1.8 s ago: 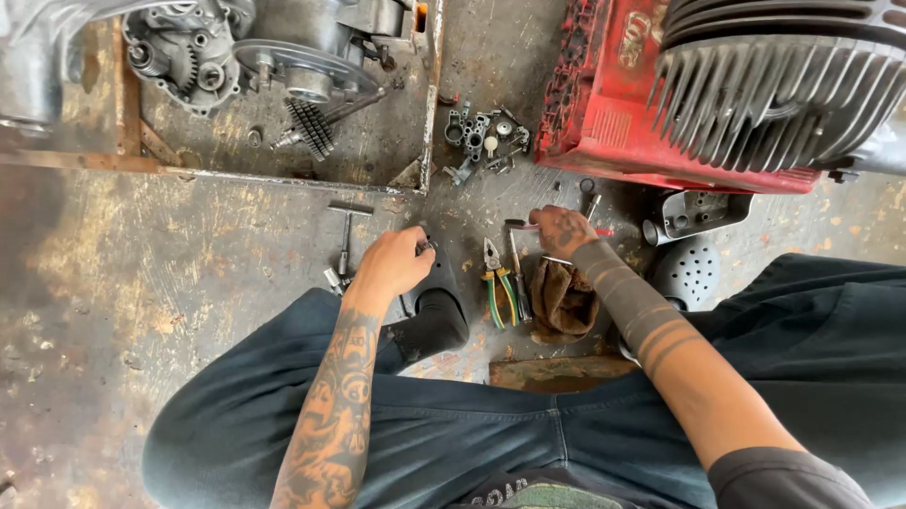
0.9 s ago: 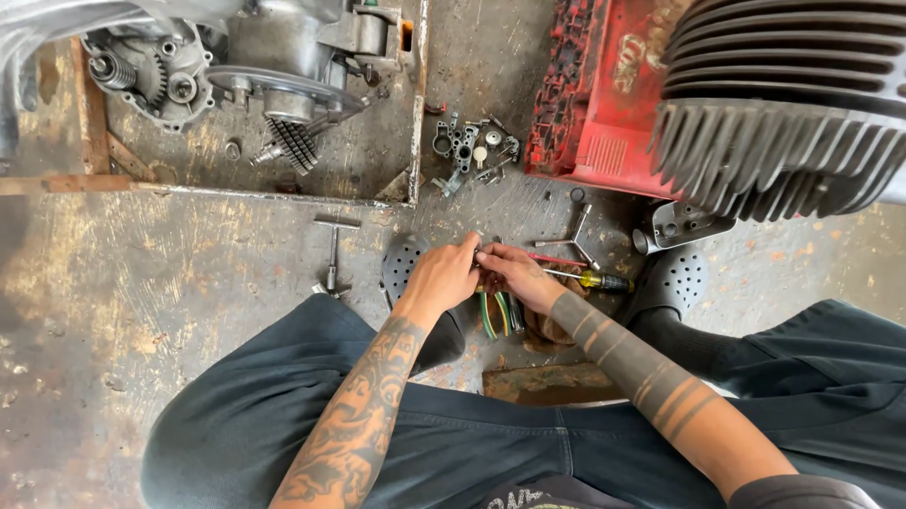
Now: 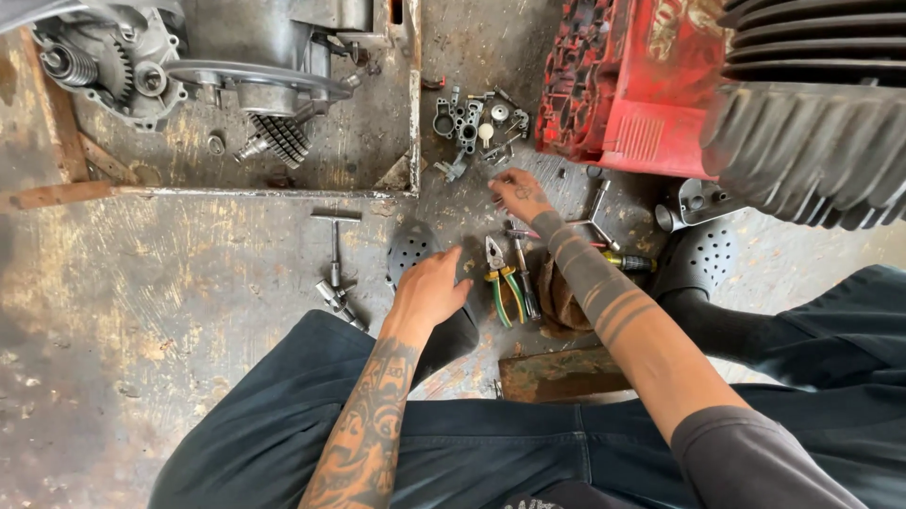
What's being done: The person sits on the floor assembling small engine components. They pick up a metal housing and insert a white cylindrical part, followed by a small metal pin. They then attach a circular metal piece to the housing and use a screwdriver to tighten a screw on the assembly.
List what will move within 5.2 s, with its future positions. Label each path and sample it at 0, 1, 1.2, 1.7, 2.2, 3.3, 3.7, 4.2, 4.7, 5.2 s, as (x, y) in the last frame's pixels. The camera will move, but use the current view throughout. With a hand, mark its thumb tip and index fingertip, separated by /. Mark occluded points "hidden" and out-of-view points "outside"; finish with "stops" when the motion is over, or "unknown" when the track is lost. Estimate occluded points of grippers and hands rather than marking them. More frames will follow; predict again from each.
small grey metal carburetor housing: (452, 168) (452, 168) (452, 168) (452, 168) (452, 168) (452, 168) (459, 183) (402, 239) (398, 237) (404, 226)
left hand: (466, 286)/(455, 251) (463, 287)/(452, 253) (463, 289)/(451, 254) (463, 290)/(451, 255) (462, 292)/(450, 258) (458, 288)/(447, 256) (459, 273)/(439, 249) (410, 211)/(415, 215) (385, 214)/(402, 220) (407, 217)/(400, 225)
right hand: (489, 185)/(494, 186) (486, 178)/(486, 159) (486, 176)/(490, 143) (490, 188)/(491, 166) (490, 154)/(501, 120) (461, 155)/(477, 170) (467, 177)/(469, 188) (409, 224)/(404, 217) (390, 252)/(379, 206) (399, 259)/(404, 189)

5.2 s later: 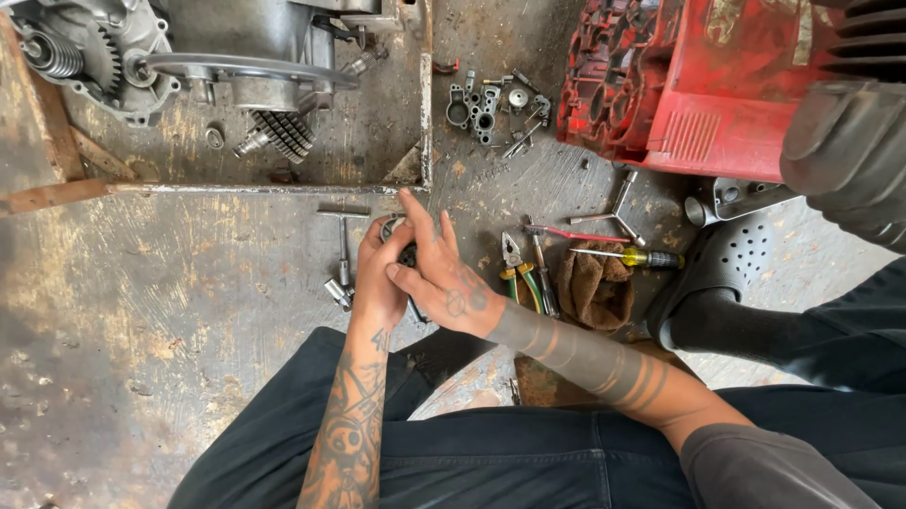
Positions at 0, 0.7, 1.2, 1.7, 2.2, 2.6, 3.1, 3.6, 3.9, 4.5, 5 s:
small grey metal carburetor housing: (401, 243) (425, 235) (435, 230) (438, 232) stops
left hand: (410, 218)/(403, 226) (436, 233)/(429, 229) (443, 235)/(441, 229) (443, 237)/(441, 231) (447, 238)/(445, 233) stops
right hand: (400, 269)/(403, 193) (508, 124)/(509, 105) (511, 99)/(512, 85) (514, 107)/(511, 91) (520, 107)/(515, 104) (521, 113)/(515, 105) (515, 117)/(521, 100) (519, 95)/(523, 93) (534, 112)/(536, 109) (539, 138)/(518, 134) (511, 152)/(511, 141)

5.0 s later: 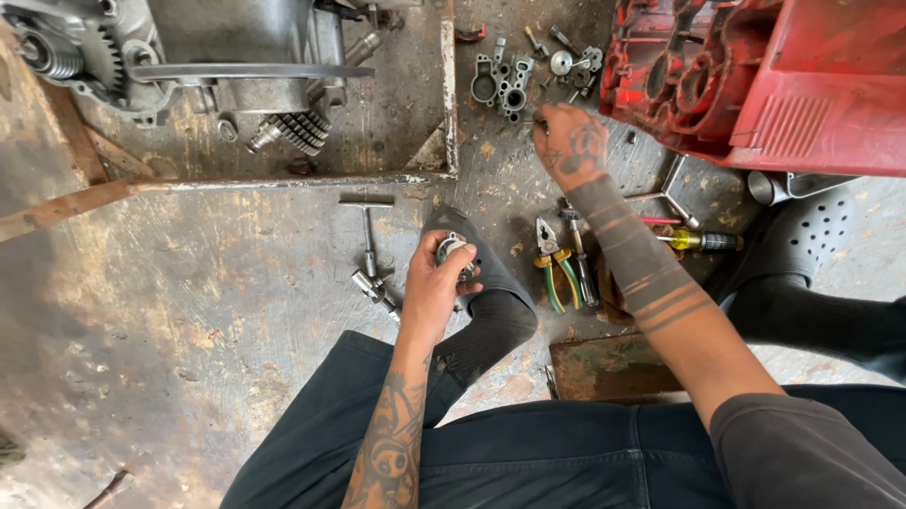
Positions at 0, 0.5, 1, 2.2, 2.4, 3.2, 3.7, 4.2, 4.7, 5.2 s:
small grey metal carburetor housing: (456, 257) (461, 256) (457, 245) (556, 444) outside outside outside outside outside outside
white cylindrical plastic float: hidden hidden hidden (554, 418) outside outside outside outside outside outside
left hand: (472, 248)/(466, 241) (476, 247)/(471, 243) (473, 234)/(465, 229) (556, 438)/(559, 369) outside outside outside outside outside outside
right hand: (539, 133)/(538, 120) (533, 127)/(535, 137) (524, 153)/(524, 160) outside outside unknown

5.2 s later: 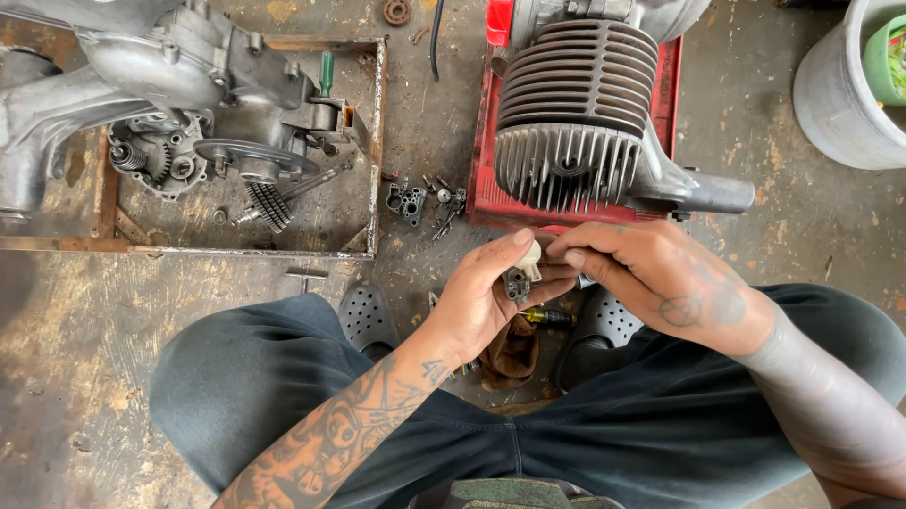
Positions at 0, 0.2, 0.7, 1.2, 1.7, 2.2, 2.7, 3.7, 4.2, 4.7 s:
small brass float needle: hidden hidden (571, 280) (558, 276) (545, 283) (540, 276) hidden hidden hidden hidden
left hand: (520, 236)/(556, 238) (525, 233)/(552, 255) (512, 225)/(535, 248) (517, 224)/(539, 248) stops
right hand: (579, 268)/(557, 252) (606, 255)/(563, 257) (580, 273)/(576, 246) (583, 284)/(577, 267) (565, 292)/(554, 275) (567, 287)/(545, 270) (540, 291)/(527, 268) (539, 289)/(526, 275) (550, 292)/(534, 275) (542, 292)/(533, 271)

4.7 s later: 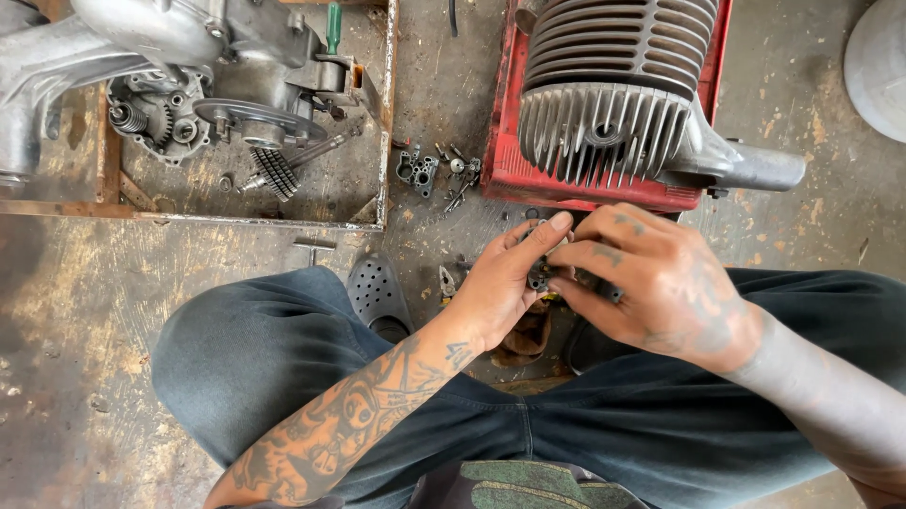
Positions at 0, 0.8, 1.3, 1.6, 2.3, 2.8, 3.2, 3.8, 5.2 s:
small grey metal carburetor housing: (539, 273) (539, 270) (551, 284) (551, 287) (553, 277) (554, 279) (555, 283) (558, 290) (541, 260)
white cylindrical plastic float: hidden hidden (571, 260) (578, 254) (595, 239) (580, 255) (573, 262) (568, 268) (535, 239)
left hand: (553, 224)/(566, 237) (559, 232)/(570, 240) (563, 232)/(576, 251) (566, 241)/(586, 245) (544, 222)/(586, 248) (543, 219)/(580, 258) (537, 217)/(578, 254) (541, 220)/(589, 248) (513, 200)/(570, 215)
right hand: (564, 281)/(556, 258) (562, 285)/(556, 265) (583, 265)/(566, 218) (588, 280)/(570, 243) (599, 264)/(577, 232) (598, 286)/(588, 259) (598, 293)/(584, 267) (598, 299)/(579, 273) (589, 255)/(581, 232)

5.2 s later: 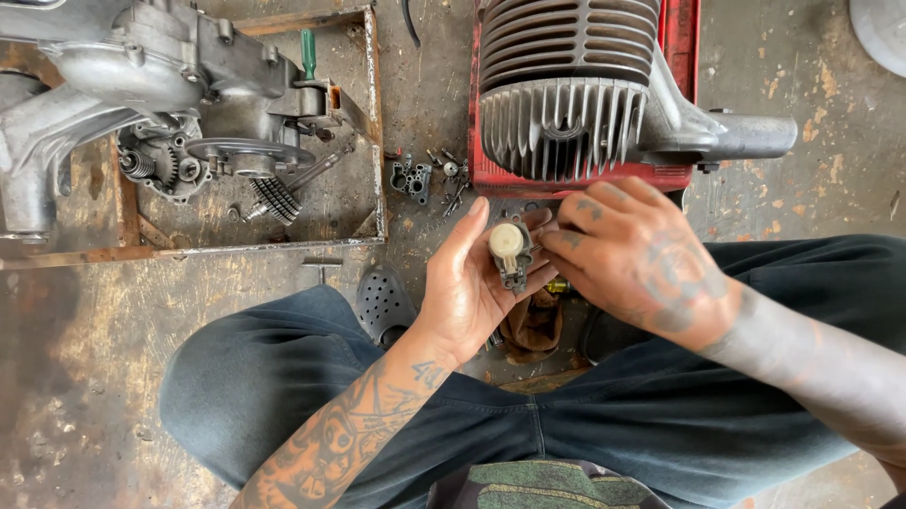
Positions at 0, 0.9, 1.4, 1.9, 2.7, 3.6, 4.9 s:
thin metal pin: (538, 249) hidden hidden (551, 237) (557, 246) (552, 252) (550, 242)
left hand: (476, 207)/(541, 213) (481, 209)/(539, 236) (477, 203)/(540, 231) (488, 212)/(540, 216) (487, 221)/(538, 211) (500, 263)/(545, 204) (501, 265)/(538, 206)
right hand: (560, 253)/(549, 231) (555, 275)/(552, 244) (542, 281)/(544, 241) (577, 253)/(575, 236) (585, 262)/(567, 237) (609, 267)/(575, 255) (596, 235)/(574, 213)

